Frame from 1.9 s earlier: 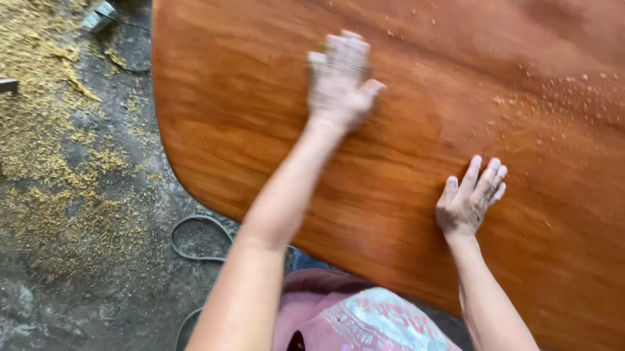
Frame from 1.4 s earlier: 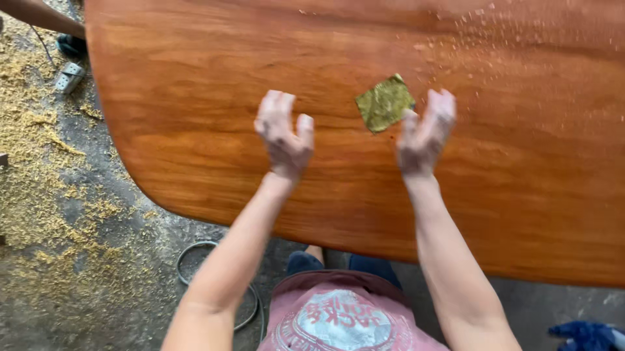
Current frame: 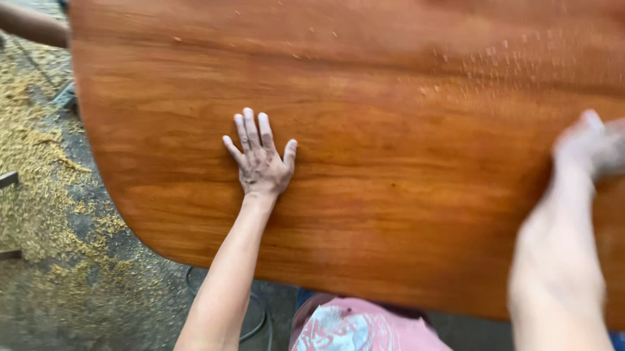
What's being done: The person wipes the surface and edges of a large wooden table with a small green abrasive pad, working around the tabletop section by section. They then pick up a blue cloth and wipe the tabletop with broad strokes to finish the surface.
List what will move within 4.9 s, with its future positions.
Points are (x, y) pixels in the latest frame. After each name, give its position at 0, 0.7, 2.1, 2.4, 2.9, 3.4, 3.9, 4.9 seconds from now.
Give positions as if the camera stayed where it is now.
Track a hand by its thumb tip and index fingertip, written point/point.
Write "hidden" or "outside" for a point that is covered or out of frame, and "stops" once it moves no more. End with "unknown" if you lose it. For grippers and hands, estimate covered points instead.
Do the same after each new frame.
small green abrasive pad: (450, 121) (611, 128) hidden hidden hidden (417, 154) outside (414, 3)
left hand: (294, 143)/(260, 115) (293, 145)/(259, 116) (305, 153)/(278, 122) (306, 152)/(279, 121) (293, 151)/(270, 119) (290, 141)/(277, 127) (421, 119)/(405, 80) (438, 107)/(422, 76)
right hand: (591, 109)/(620, 114) (579, 99)/(621, 98) (299, 91)/(300, 45) unknown

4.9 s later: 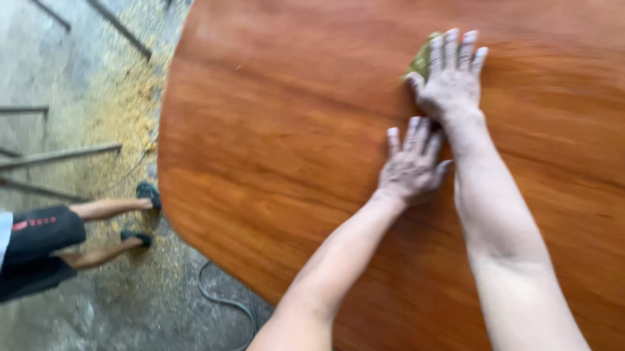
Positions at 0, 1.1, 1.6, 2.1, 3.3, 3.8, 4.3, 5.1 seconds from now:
small green abrasive pad: (434, 65) hidden (222, 98) hidden (225, 142) (239, 43) outside (206, 103)
left hand: (449, 164)/(438, 131) (205, 139)/(186, 127) (209, 148)/(204, 133) (204, 117)/(205, 111) (165, 57)/(171, 40) outside outside outside

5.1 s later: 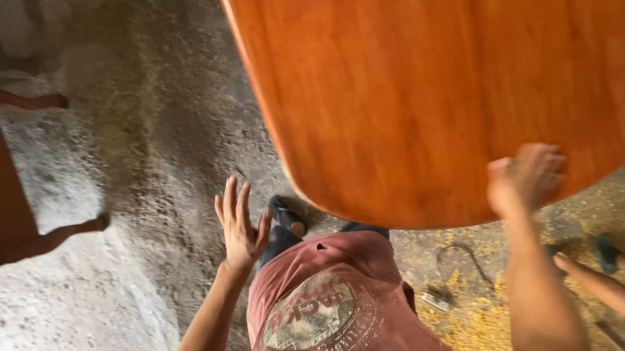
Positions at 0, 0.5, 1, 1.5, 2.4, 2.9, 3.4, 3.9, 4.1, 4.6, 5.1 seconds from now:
small green abrasive pad: (527, 169) (434, 189) (349, 108) (376, 68) outside hidden hidden hidden hidden hidden outside
left hand: (268, 209)/(247, 183) (228, 197)/(220, 173) (207, 126)/(203, 99) (209, 63)/(206, 35) outside outside outside outside outside outside outside
right hand: (482, 156)/(521, 136) (394, 186)/(430, 156) (330, 120)/(347, 78) (352, 80)/(370, 47) outside outside outside outside outside outside outside

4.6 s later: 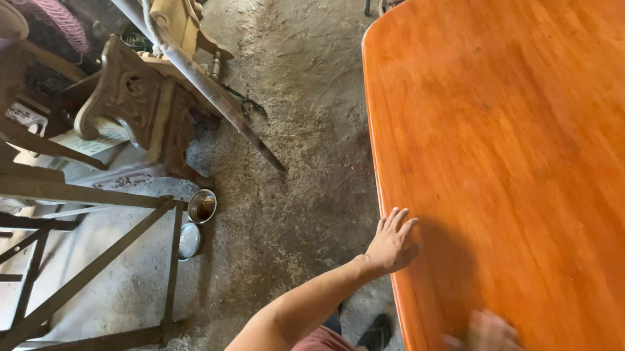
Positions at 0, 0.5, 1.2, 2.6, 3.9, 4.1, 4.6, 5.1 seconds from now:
small green abrasive pad: hidden (501, 227) (615, 246) hidden hidden (455, 196) hidden hidden
left hand: (417, 249)/(415, 218) (429, 192)/(428, 166) (440, 183)/(439, 157) (438, 181)/(437, 157) (429, 183)/(431, 159) (426, 183)/(426, 159) (426, 182)/(426, 159) (428, 181)/(430, 156)
right hand: (437, 313)/(473, 288) (474, 216)/(522, 213) (583, 224)/outside unknown

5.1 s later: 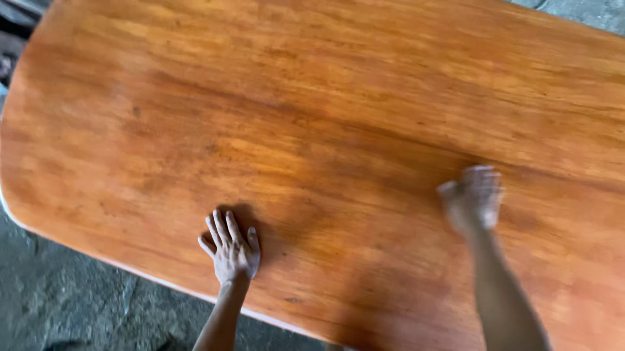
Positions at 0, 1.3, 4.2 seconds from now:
left hand: (251, 228)/(225, 211) (248, 227)/(220, 211) (387, 215)/(367, 187)
right hand: (436, 181)/(469, 162) (352, 316)/(364, 272) (476, 288)/(510, 273)

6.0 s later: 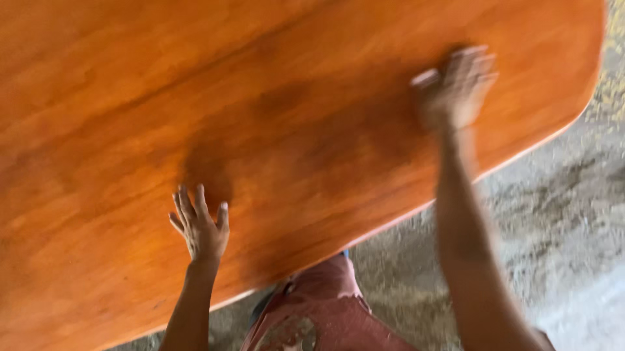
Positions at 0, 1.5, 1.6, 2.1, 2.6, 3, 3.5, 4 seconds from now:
left hand: (223, 206)/(197, 187) (212, 199)/(196, 175) (214, 223)/(197, 194) (94, 314)/(64, 302) (8, 338)/outside outside outside outside
right hand: (438, 71)/(469, 32) (227, 117)/(234, 77) (257, 108)/(282, 71) (131, 265)/(117, 226) outside (56, 199)/(83, 177) (31, 343)/outside outside

